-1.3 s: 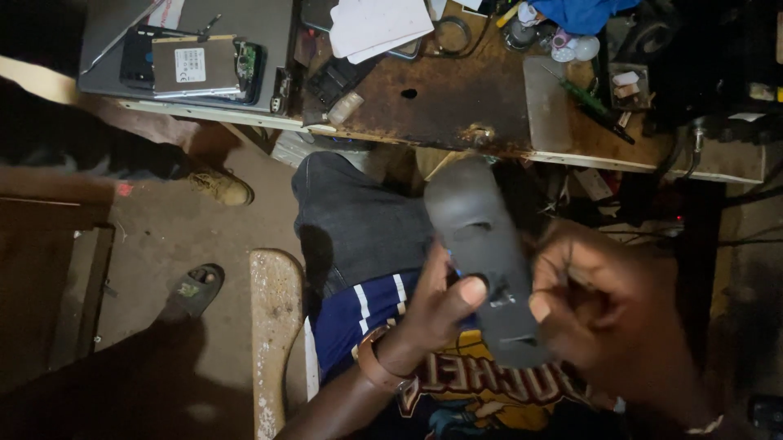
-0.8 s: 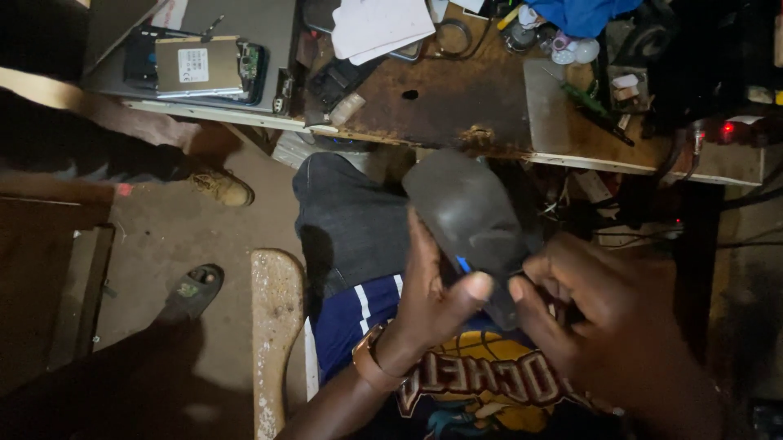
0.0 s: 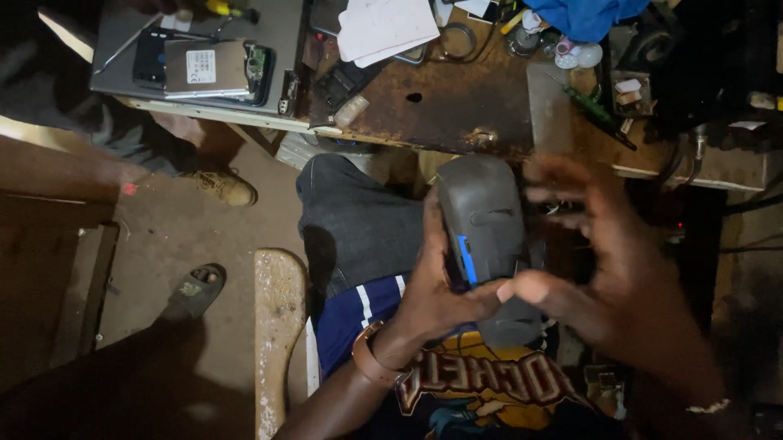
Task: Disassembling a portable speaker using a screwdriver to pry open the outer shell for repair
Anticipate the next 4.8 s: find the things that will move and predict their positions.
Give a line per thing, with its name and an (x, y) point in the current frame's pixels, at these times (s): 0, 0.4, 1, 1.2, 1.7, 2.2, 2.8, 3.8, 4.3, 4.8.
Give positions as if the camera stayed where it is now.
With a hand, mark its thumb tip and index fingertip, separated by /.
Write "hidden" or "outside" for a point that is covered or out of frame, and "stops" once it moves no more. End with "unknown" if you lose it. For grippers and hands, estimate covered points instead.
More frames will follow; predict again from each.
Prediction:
dark grey portable speaker with solar panel: (489, 248) (492, 262) (495, 294) (482, 321) (479, 329) (475, 332) (462, 235) (476, 259) (473, 199) (461, 193)
left hand: (511, 287)/(448, 176) (496, 285)/(457, 177) (498, 327)/(467, 221) (491, 351)/(473, 250) (490, 374)/(471, 257) (473, 363)/(484, 306) (457, 287)/(468, 252) (452, 266)/(479, 241) (456, 223)/(449, 181) (428, 205)/(458, 173)
right hand: (514, 269)/(529, 191) (498, 249)/(493, 144) (499, 296)/(488, 202) (482, 327)/(473, 247) (485, 343)/(467, 263) (471, 326)/(467, 243) (558, 275)/(550, 252) (513, 241)/(528, 145) (468, 248)/(505, 162) (466, 240)/(493, 165)

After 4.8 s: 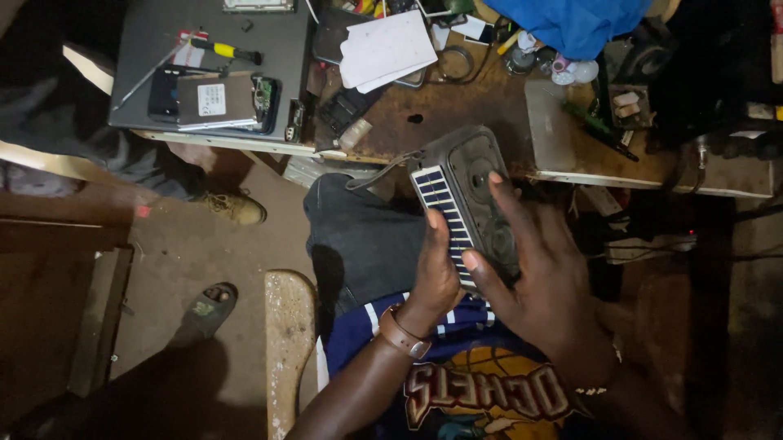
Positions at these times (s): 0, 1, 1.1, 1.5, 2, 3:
dark grey portable speaker with solar panel: (465, 208) (467, 205) (472, 206) (476, 203) (505, 189) (510, 197)
left hand: (433, 220)/(462, 188) (439, 220)/(458, 184) (457, 229)/(456, 192) (462, 228)/(455, 197) (439, 224)/(448, 193) (426, 228)/(453, 206)
right hand: (471, 254)/(495, 181) (480, 245)/(502, 175) (484, 244)/(506, 175) (529, 231)/(527, 173) (582, 202)/(535, 180) (563, 267)/(615, 210)

